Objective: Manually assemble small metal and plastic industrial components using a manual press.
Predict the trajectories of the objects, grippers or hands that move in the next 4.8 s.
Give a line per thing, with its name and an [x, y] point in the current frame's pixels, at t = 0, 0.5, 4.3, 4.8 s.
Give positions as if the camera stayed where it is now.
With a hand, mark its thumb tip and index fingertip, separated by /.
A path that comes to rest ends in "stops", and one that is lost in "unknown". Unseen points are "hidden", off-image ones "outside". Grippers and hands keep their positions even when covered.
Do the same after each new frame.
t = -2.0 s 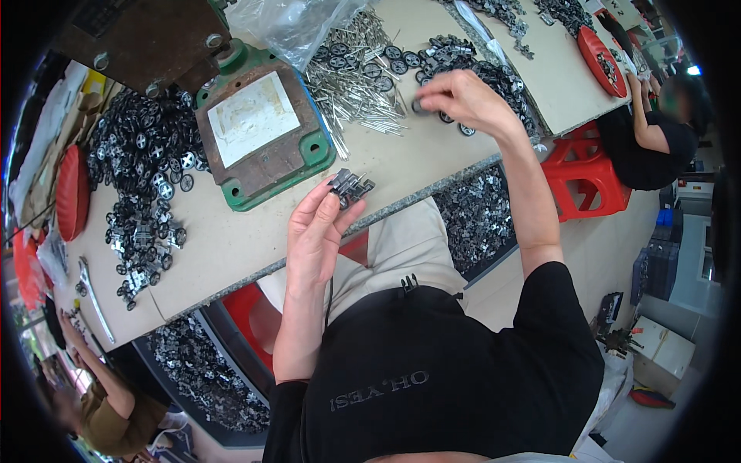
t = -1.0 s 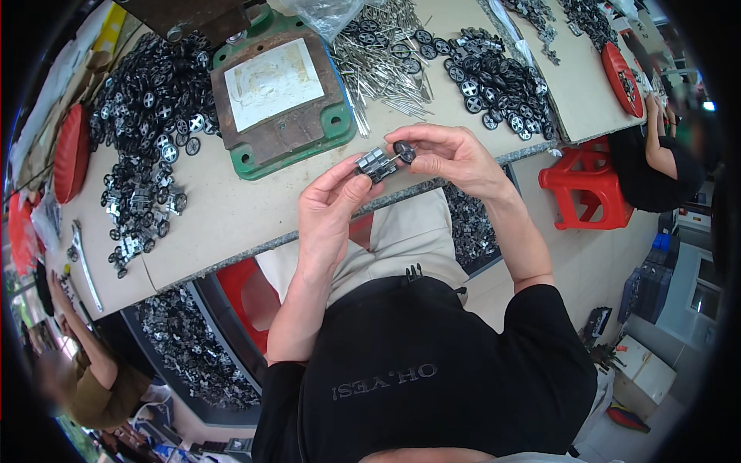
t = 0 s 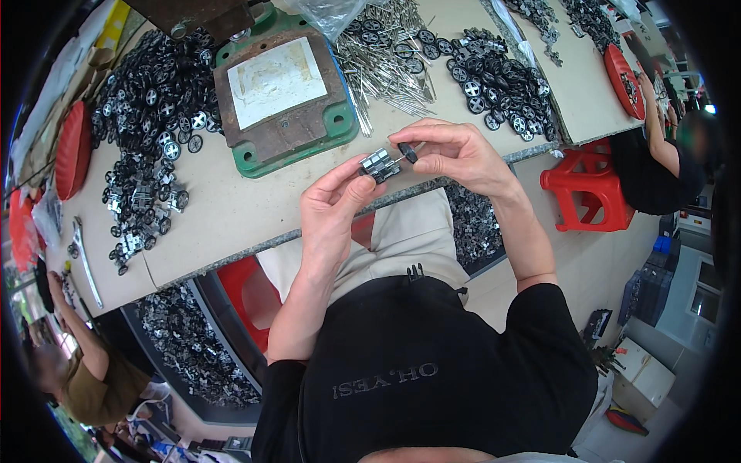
grey wheel bracket: [380, 166] [373, 161] [271, 67] [259, 75]
small black wheel: [408, 152] [396, 144] [271, 57] [259, 64]
left hand: [368, 178]/[366, 155] [367, 179]/[361, 154] [264, 75]/[257, 71] [267, 75]/[258, 68]
right hand: [416, 167]/[395, 139] [400, 150]/[389, 140] unknown

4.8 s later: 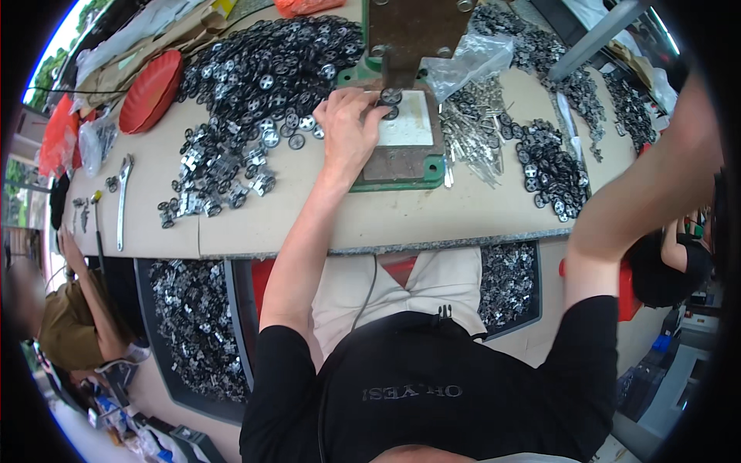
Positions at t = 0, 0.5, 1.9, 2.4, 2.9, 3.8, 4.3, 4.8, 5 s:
grey wheel bracket: [388, 105] [225, 134] hidden hidden hidden hidden hidden hidden hidden
small black wheel: [391, 96] [227, 128] hidden hidden hidden hidden hidden hidden hidden
bunch of black wheels: hidden [282, 110] [282, 110] [282, 110] [287, 116] [318, 154] [316, 145] [312, 156] [311, 163]
left hand: [395, 108]/[388, 99] [227, 143]/[216, 135] [208, 110]/[206, 97] [183, 128]/[180, 116] [277, 115]/[264, 105] [239, 136]/[233, 146] [258, 104]/[250, 97] [283, 156]/[275, 143] [298, 183]/[289, 167]

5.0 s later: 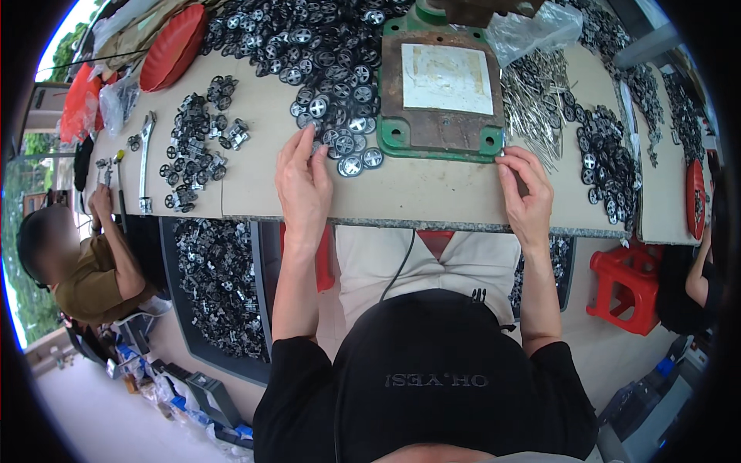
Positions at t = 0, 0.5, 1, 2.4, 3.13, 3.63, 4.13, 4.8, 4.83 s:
small black wheel: hidden [357, 177] [351, 164] [444, 198] [461, 195] [466, 201] stops
thin metal axle pin: hidden hidden [546, 154] [478, 186] [491, 187] [488, 193] [486, 197] [478, 198] [478, 198]
left hand: [320, 147]/[310, 129] [362, 184]/[344, 163] [352, 172]/[344, 153] [442, 212]/[440, 172] [449, 193]/[457, 176] [451, 202]/[465, 179] stops
right hand: [506, 168]/[504, 160] [525, 165]/[523, 157] [548, 159]/[550, 150] [482, 190]/[477, 181] [488, 194]/[487, 184] [492, 196]/[490, 186] [496, 202]/[494, 191] [602, 111]/[604, 102] [598, 109]/[602, 99]

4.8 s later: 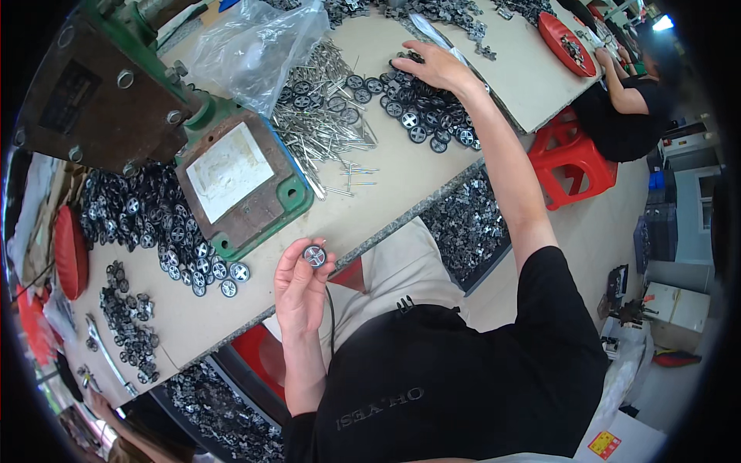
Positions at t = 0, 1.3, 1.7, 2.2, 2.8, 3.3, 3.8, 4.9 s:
thin metal axle pin: [323, 244] hidden [324, 242] [328, 241] [330, 243] [341, 245] [341, 243] [330, 244]
grey wheel bracket: [411, 57] [348, 205] [360, 212] [347, 217] [344, 219] [341, 239] [342, 240] [325, 248]
right hand: [399, 61]/[401, 48] [360, 204]/[346, 193] [366, 203]/[347, 205] [360, 221]/[341, 195] [360, 224]/[340, 199] [351, 249]/[330, 224] [352, 242]/[343, 224] [361, 176]/[355, 170]

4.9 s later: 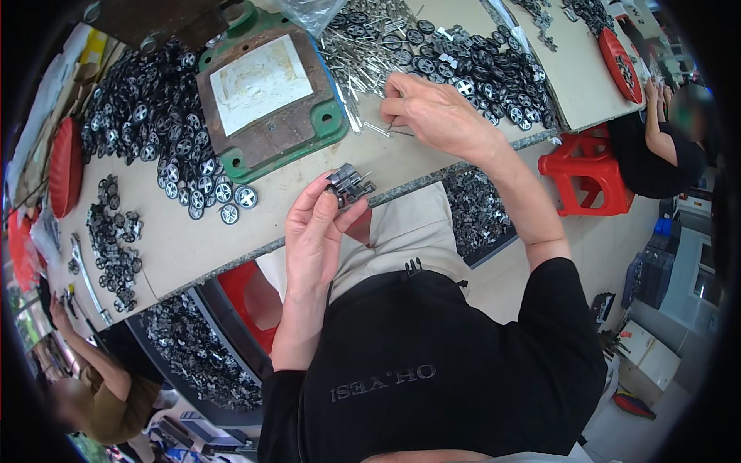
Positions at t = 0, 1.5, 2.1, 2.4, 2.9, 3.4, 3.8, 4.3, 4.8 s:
small black wheel: [332, 194] [333, 191] [339, 191] [345, 192] [351, 193] [354, 200] [348, 186] [312, 171] hidden
thin metal axle pin: [357, 182] [356, 179] [361, 178] [368, 180] [376, 180] [377, 188] [372, 176] hidden hidden
grey wheel bracket: [350, 185] [348, 183] [354, 181] [360, 182] [368, 182] [374, 192] [367, 176] [322, 168] [245, 65]
small black wheel: hidden [444, 114] [429, 132] [425, 138] [392, 166] [395, 177] [390, 162] [331, 164] [241, 58]
left hand: [324, 196]/[335, 173] [324, 193]/[333, 169] [331, 192]/[339, 169] [337, 193]/[345, 169] [348, 194]/[352, 168] [368, 208]/[358, 178] [359, 192]/[351, 164] [331, 175]/[321, 146] [257, 71]/[244, 66]
right hand: [401, 120]/[396, 113] [449, 124]/[443, 106] [435, 141]/[433, 112] [429, 149]/[418, 122] [401, 167]/[374, 158] [400, 179]/[381, 171] [391, 170]/[378, 160] [348, 189]/[307, 141] [364, 141]/[352, 105]

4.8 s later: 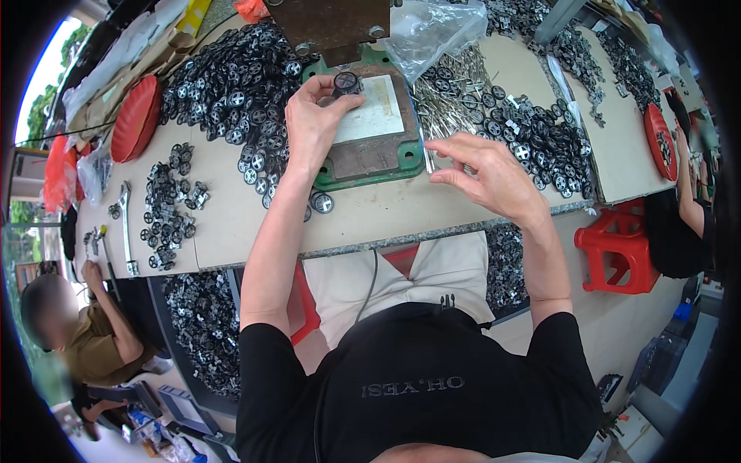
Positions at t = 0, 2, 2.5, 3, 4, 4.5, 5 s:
grey wheel bracket: [347, 89] [356, 90] [357, 95] [236, 160] hidden hidden hidden
small black wheel: [345, 82] [356, 80] [357, 85] [240, 154] hidden hidden hidden
small black wheel: hidden hidden hidden hidden [297, 225] [397, 213] [403, 206]
thin metal axle pin: hidden hidden hidden hidden hidden [444, 162] [444, 143]
left hand: [358, 98]/[345, 90] [359, 95]/[346, 84] [358, 97]/[349, 84] [245, 167]/[233, 151] [302, 225]/[303, 203] [390, 212]/[402, 193] [391, 205]/[406, 186]

